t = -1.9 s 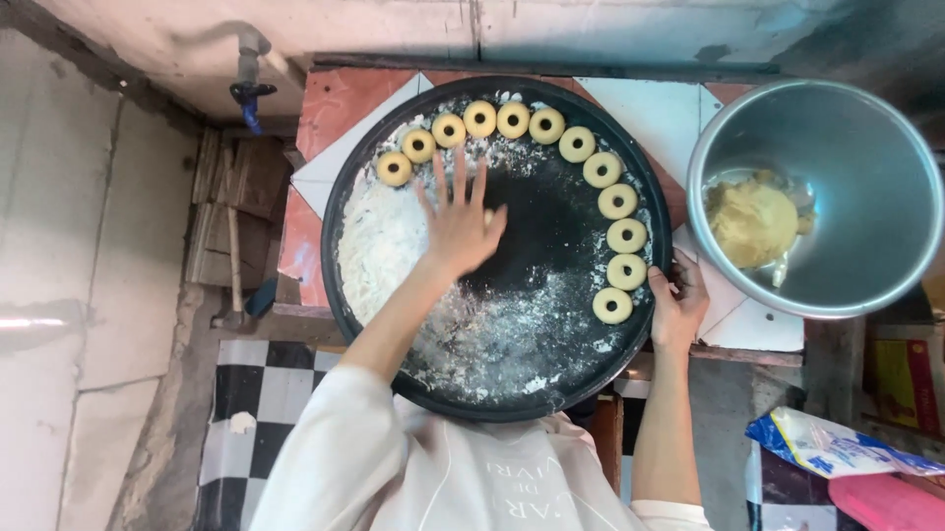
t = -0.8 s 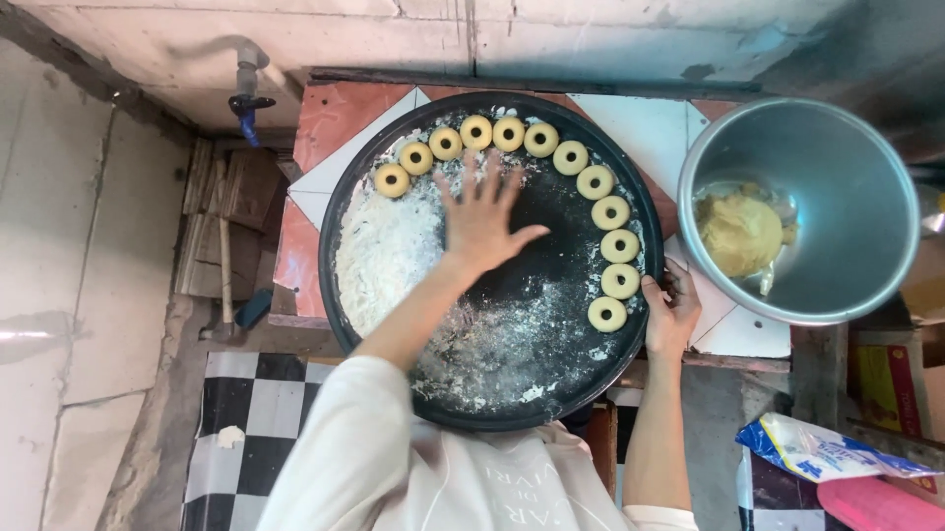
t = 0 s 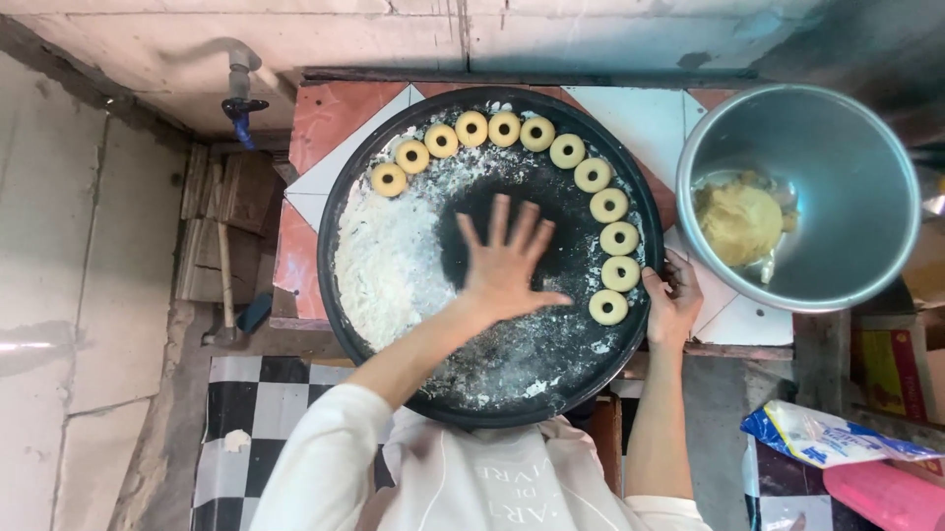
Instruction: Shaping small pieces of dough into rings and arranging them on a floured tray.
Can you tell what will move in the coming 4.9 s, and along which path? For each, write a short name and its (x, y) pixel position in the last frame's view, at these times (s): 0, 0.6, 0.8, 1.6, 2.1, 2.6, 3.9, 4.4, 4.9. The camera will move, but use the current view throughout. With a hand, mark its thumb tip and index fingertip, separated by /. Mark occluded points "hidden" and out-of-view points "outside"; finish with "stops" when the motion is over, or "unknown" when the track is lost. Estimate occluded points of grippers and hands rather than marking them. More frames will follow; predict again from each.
left hand: (576, 300)/(549, 223) (579, 320)/(558, 238) (613, 255)/(609, 194) (519, 218)/(500, 159) (530, 208)/(507, 155) (545, 227)/(550, 173) (476, 240)/(466, 205) (503, 223)/(494, 175) (533, 226)/(499, 169)

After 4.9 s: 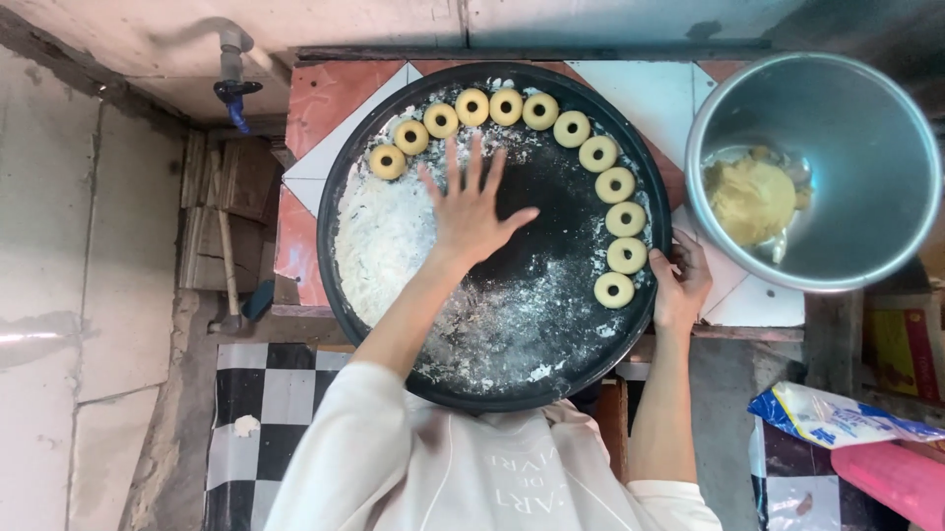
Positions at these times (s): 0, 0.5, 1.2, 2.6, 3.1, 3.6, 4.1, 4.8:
small yellow dough ball: hidden hidden (489, 234) hidden (485, 241) (464, 244) (478, 245) (497, 247)
left hand: (538, 209)/(503, 150) (568, 196)/(533, 131) (535, 232)/(491, 163) (389, 259)/(328, 229) (391, 262)/(335, 227) (386, 261)/(336, 229) (384, 264)/(338, 233) (382, 268)/(336, 238)
right hand: (652, 249)/(675, 227) (653, 249)/(677, 225) (647, 248)/(668, 225) (416, 253)/(418, 207) (398, 263)/(399, 216) (417, 280)/(416, 233) (477, 271)/(464, 246) (419, 259)/(412, 218)

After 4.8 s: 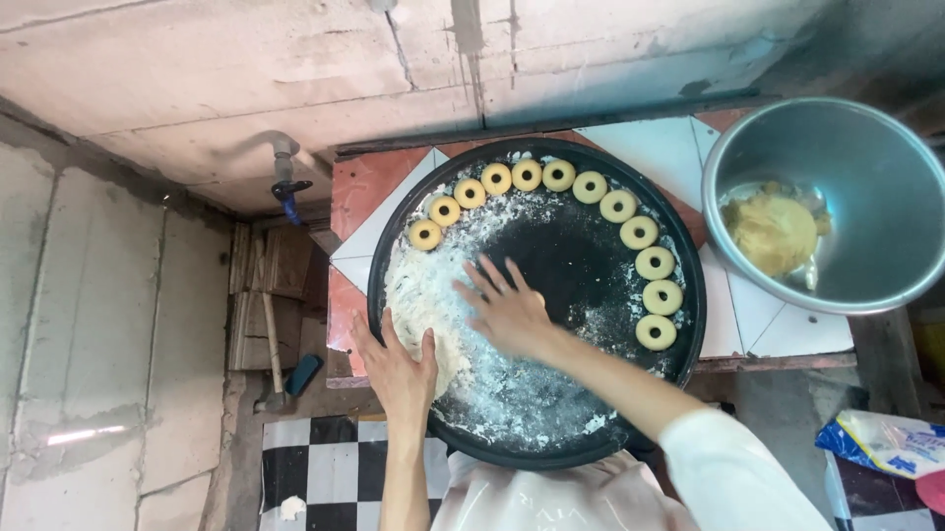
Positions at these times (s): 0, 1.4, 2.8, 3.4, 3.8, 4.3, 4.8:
small yellow dough ball: (534, 301) hidden hidden hidden hidden (518, 308) (524, 282)
left hand: (430, 333)/(386, 309) (560, 277)/(517, 226) (590, 315)/(544, 262) (590, 319)/(555, 261) (599, 252)/(572, 214) (523, 324)/(525, 300) (510, 272)/(537, 270)
right hand: (463, 320)/(451, 283) (706, 314)/(703, 307) (713, 325)/(704, 317) (717, 324)/(706, 316) (715, 322)/(707, 318) (736, 338)/(719, 331) (563, 323)/(562, 285)

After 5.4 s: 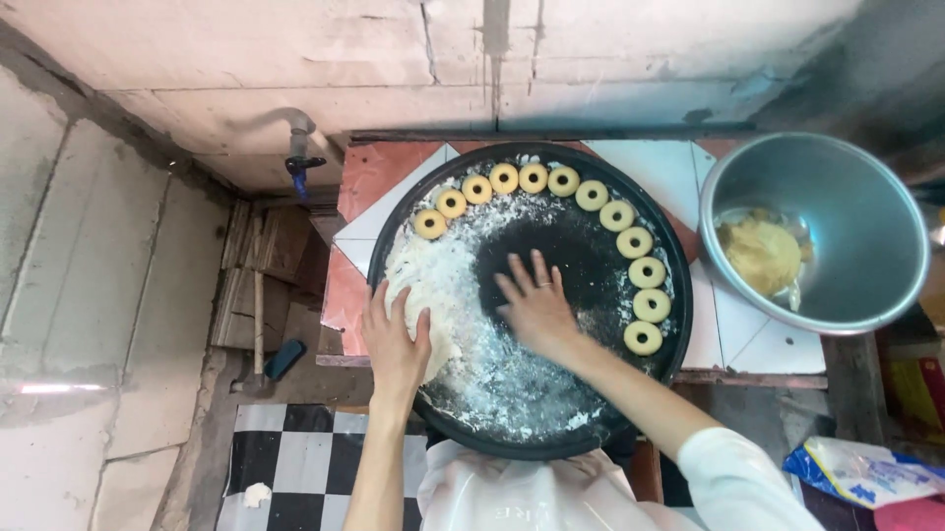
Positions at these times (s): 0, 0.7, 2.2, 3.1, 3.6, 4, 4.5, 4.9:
small yellow dough ball: hidden hidden (531, 302) hidden hidden (550, 288) (555, 294) (533, 283)
left hand: (427, 310)/(408, 288) (428, 316)/(412, 297) (434, 314)/(421, 301) (555, 248)/(526, 210) (586, 282)/(560, 236) (608, 353)/(589, 292) (606, 364)/(579, 299) (568, 338)/(529, 276)
right hand: (500, 314)/(498, 282) (440, 284)/(443, 244) (488, 327)/(480, 292) (687, 325)/(693, 316) (697, 341)/(685, 333) stops

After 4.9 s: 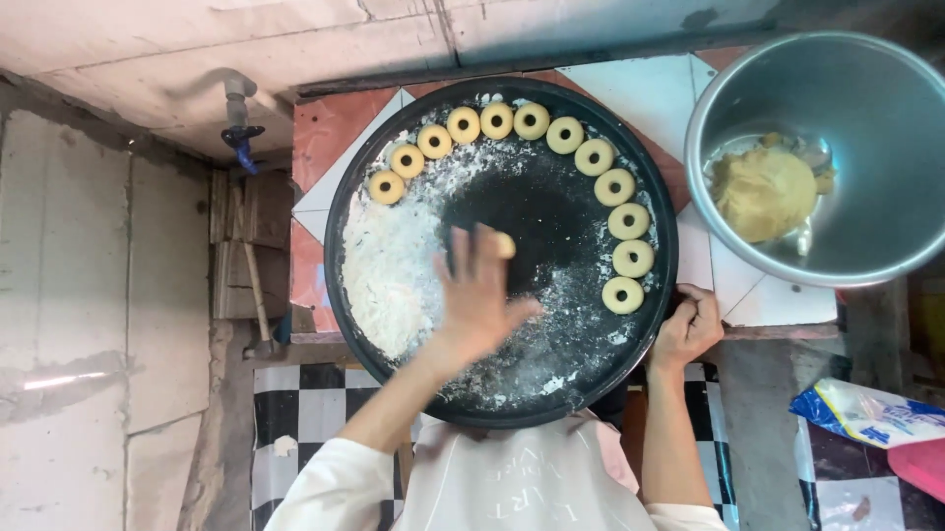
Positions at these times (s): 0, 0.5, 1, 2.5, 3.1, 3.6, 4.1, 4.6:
small yellow dough ball: (502, 246) (512, 246) (527, 254) hidden hidden (469, 225) (424, 234) (463, 237)
left hand: (543, 304)/(498, 238) (551, 309)/(513, 244) (573, 336)/(547, 260) (601, 281)/(579, 218) (591, 293)/(580, 226) (572, 253)/(539, 194) (526, 282)/(499, 239) (512, 253)/(453, 215)

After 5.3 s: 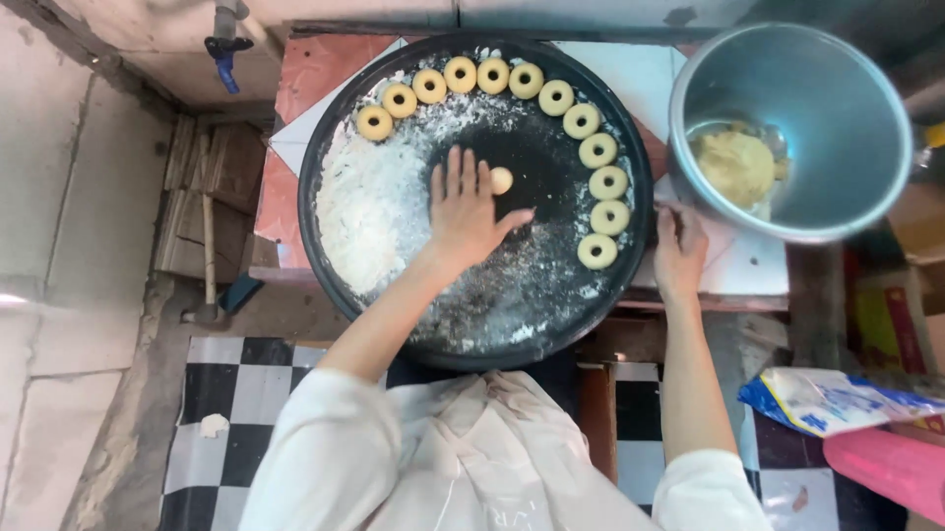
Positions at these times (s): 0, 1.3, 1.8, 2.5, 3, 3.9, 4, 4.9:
left hand: (532, 215)/(484, 166) (528, 246)/(525, 194) (524, 258)/(518, 200) (545, 220)/(534, 168) (558, 226)/(557, 164) (518, 173)/(477, 113) (540, 208)/(502, 137) (581, 144)/(551, 97)

